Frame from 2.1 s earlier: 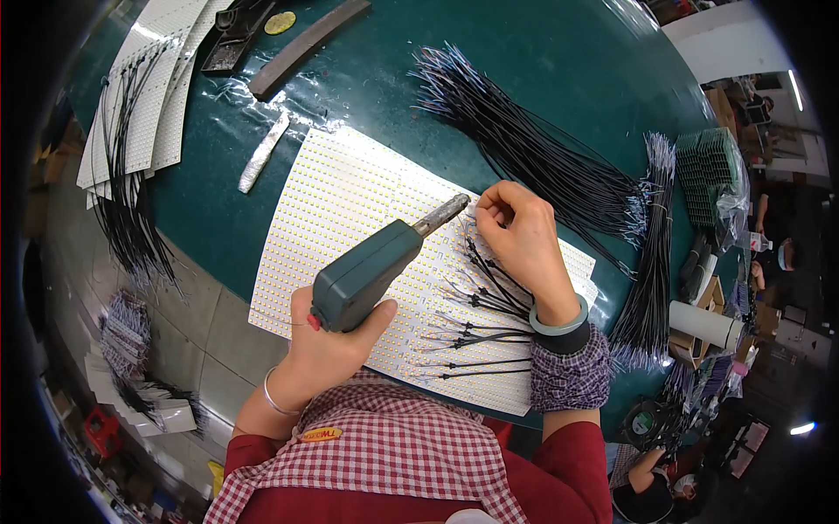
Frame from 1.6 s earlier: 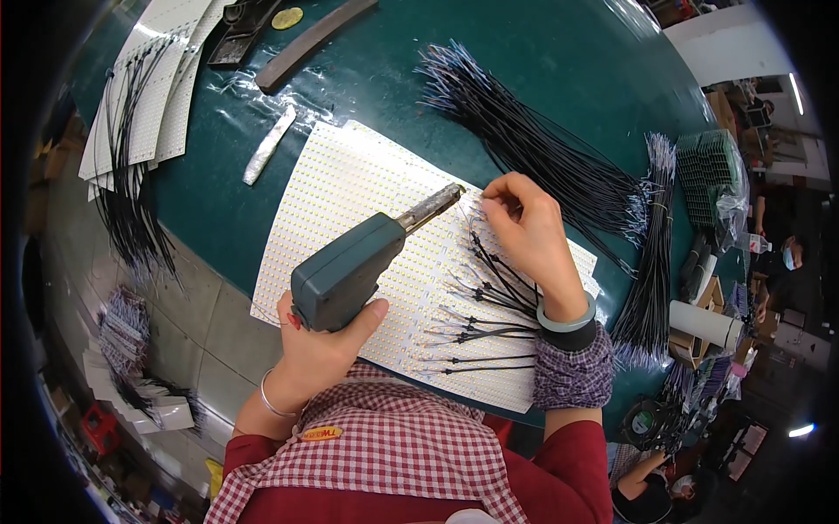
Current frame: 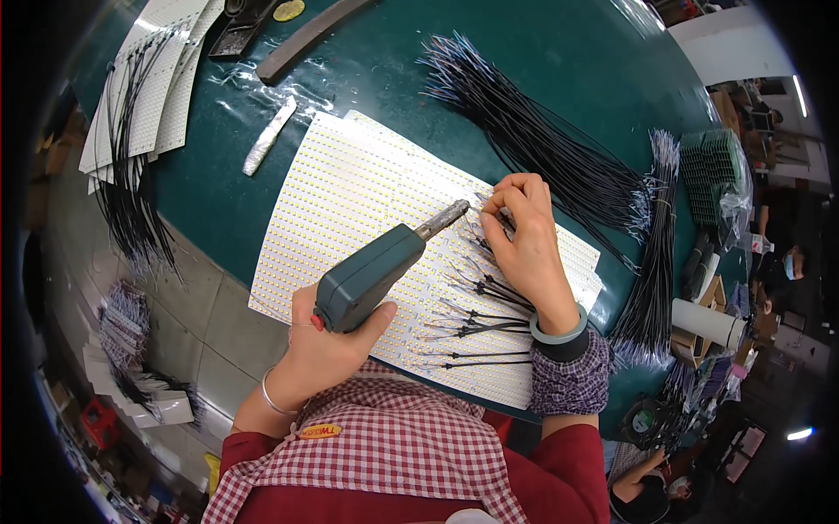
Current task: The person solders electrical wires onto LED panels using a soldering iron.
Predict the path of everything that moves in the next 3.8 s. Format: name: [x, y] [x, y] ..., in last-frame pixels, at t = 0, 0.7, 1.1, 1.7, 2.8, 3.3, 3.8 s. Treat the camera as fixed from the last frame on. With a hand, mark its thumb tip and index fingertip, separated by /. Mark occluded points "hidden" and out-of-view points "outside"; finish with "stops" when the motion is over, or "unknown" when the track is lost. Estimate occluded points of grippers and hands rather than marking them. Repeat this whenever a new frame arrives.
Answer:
dark green soldering gun: [374, 272] [350, 269] [343, 269] [351, 273] [365, 287] [367, 288] [352, 292]
left hand: [393, 308]/[379, 292] [378, 309]/[361, 280] [374, 308]/[357, 282] [378, 316]/[361, 278] [386, 323]/[372, 307] [386, 323]/[374, 307] [378, 329]/[365, 307]

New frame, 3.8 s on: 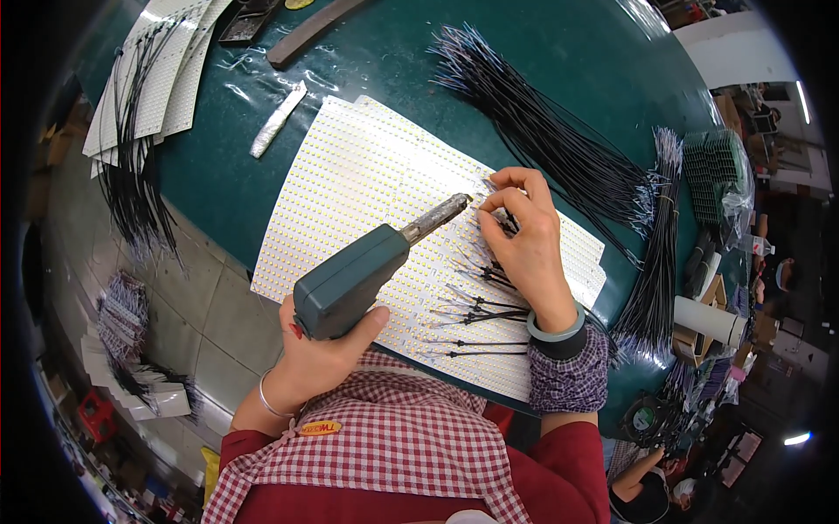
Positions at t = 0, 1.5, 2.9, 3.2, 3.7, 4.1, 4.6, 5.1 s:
dark green soldering gun: [358, 275] [355, 284] [358, 293] [350, 293] [345, 294] [350, 299] [359, 302] [344, 306]
left hand: [383, 313]/[370, 291] [380, 322]/[368, 294] [381, 327]/[370, 305] [377, 328]/[364, 301] [373, 331]/[360, 304] [375, 337]/[364, 313] [378, 337]/[366, 316] [369, 340]/[359, 315]
right hand: [489, 212]/[494, 207] [489, 228]/[495, 221] [481, 224]/[482, 220] [480, 222]/[482, 219] [486, 246]/[492, 239] [474, 240]/[477, 233] stops

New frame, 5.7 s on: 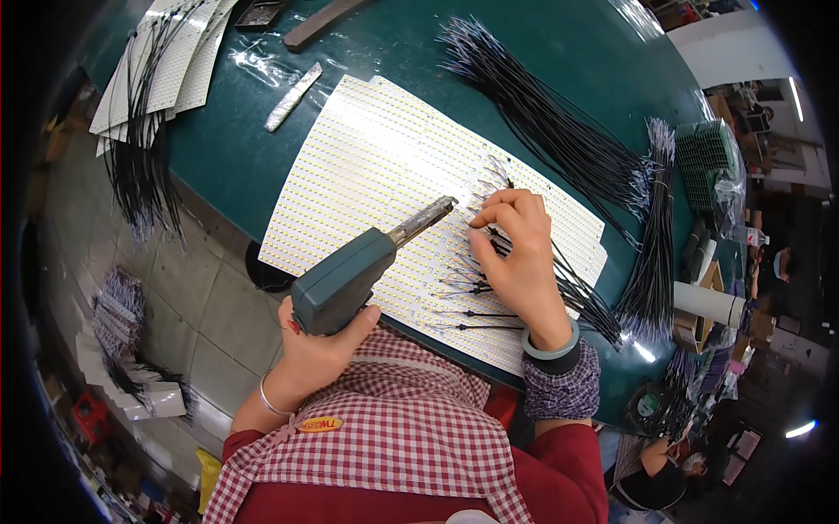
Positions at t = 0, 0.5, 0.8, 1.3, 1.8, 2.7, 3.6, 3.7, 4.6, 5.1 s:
dark green soldering gun: [350, 276] [348, 281] [357, 286] [364, 291] [343, 291] [350, 303] [343, 306] [340, 307] [341, 318] [348, 318]
left hand: [376, 312]/[365, 287] [373, 314]/[363, 291] [376, 318]/[365, 296] [378, 320]/[372, 306] [367, 324]/[356, 298] [369, 330]/[361, 313] [366, 334]/[359, 316] [365, 333]/[358, 315] [362, 344]/[355, 330] [365, 345]/[358, 332]
right hand: [479, 233]/[484, 224] [483, 221]/[488, 215] [478, 226]/[482, 220] [479, 227]/[483, 221] [479, 226]/[482, 219] [472, 242]/[475, 233] [469, 240]/[475, 234] [471, 241]/[476, 233] [469, 255]/[474, 250] [468, 253]/[471, 249]

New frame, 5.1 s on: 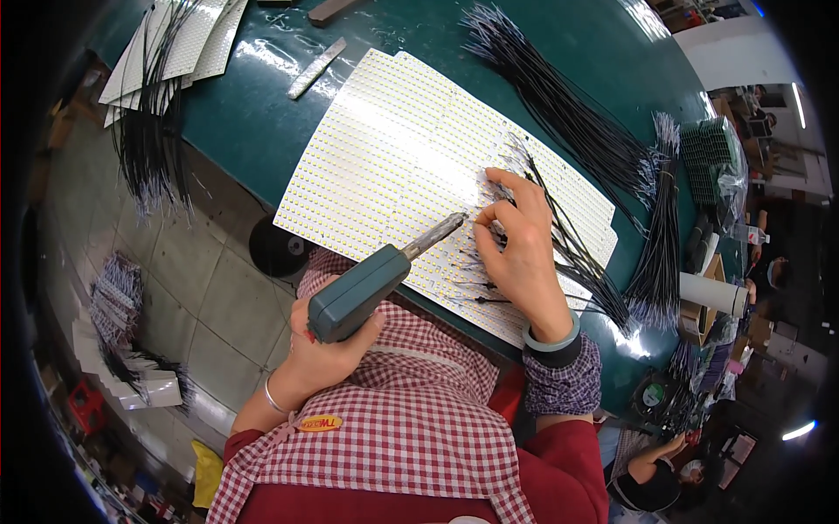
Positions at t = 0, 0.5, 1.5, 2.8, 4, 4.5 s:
dark green soldering gun: [363, 290] [367, 291] [348, 290] [361, 304] [347, 302] [349, 305]
left hand: [380, 318]/[374, 304] [382, 315]/[378, 301] [373, 317]/[366, 300] [375, 329]/[373, 315] [367, 327]/[362, 318] [368, 332]/[361, 319]
right hand: [486, 228]/[490, 224] [486, 227]/[491, 222] [492, 239]/[496, 229] [481, 239]/[484, 237] [484, 252]/[489, 245] [474, 250]/[479, 245]

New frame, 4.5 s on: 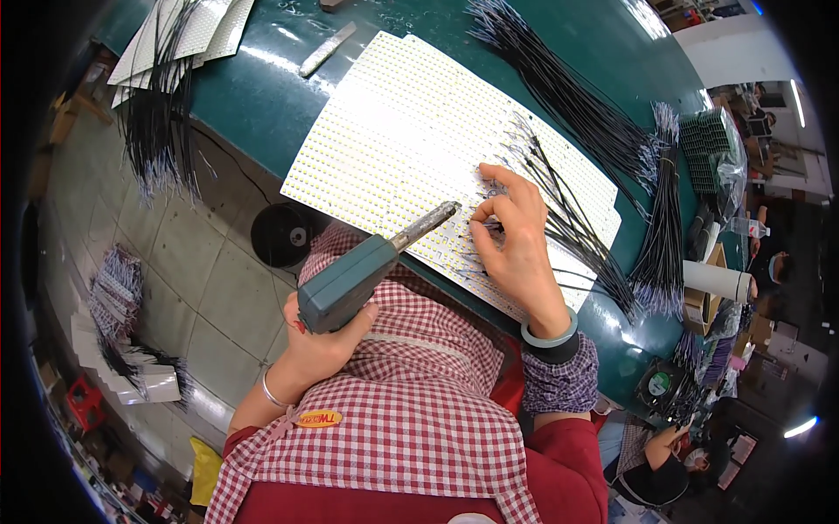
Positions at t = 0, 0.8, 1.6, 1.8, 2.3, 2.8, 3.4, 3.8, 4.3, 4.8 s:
dark green soldering gun: [354, 279] [360, 292] [338, 291] [339, 291] [346, 300] [350, 308] [343, 305] [339, 304] [341, 308] [345, 317]
left hand: [373, 307]/[367, 293] [370, 316]/[370, 297] [362, 323]/[352, 292] [363, 325]/[354, 292] [364, 325]/[360, 308] [363, 330]/[361, 313] [362, 330]/[356, 315] [359, 327]/[354, 313] [360, 332]/[356, 314] [358, 341]/[355, 319]
right hand: [481, 227]/[486, 220] [479, 225]/[484, 222] [484, 238]/[487, 230] [482, 239]/[486, 231] [470, 241]/[474, 233] [469, 239]/[476, 234] [472, 238]/[478, 234] [483, 256]/[484, 247] [465, 254]/[470, 252] [464, 252]/[469, 250]

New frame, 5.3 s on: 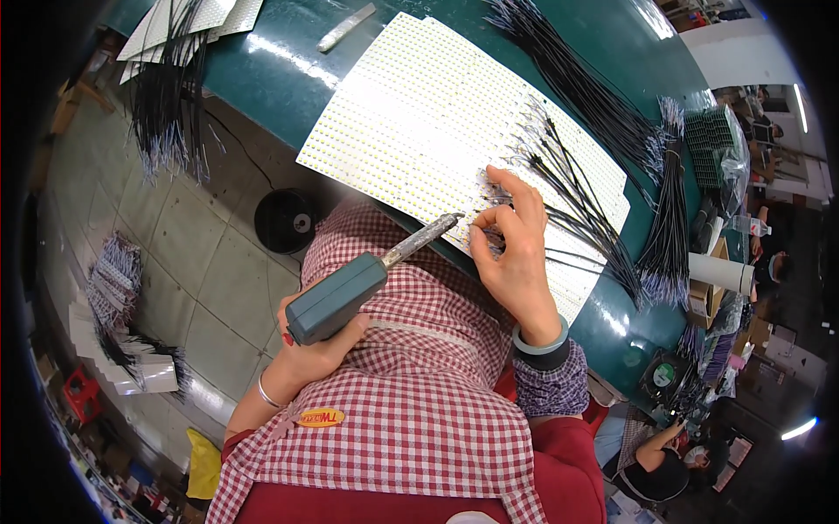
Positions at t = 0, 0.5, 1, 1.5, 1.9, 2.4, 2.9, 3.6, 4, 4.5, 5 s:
dark green soldering gun: [342, 296] [337, 290] [332, 290] [329, 291] [327, 292] [329, 291] [328, 288] [322, 286] [336, 294] [343, 298] [349, 301]
left hand: [362, 319]/[358, 301] [359, 316]/[353, 300] [357, 317]/[351, 298] [355, 323]/[346, 290] [355, 318]/[349, 300] [358, 319]/[351, 299] [356, 322]/[346, 286] [352, 318]/[341, 283] [359, 318]/[354, 301] [363, 321]/[359, 305] [364, 323]/[361, 304]
right hand: [479, 229]/[486, 227] [487, 250]/[490, 241] [491, 247]/[494, 239] [500, 237]/[504, 230] [497, 250]/[497, 240] [496, 238]/[498, 229] [499, 232]/[504, 226] [483, 243]/[489, 236] [475, 241]/[482, 234] stops

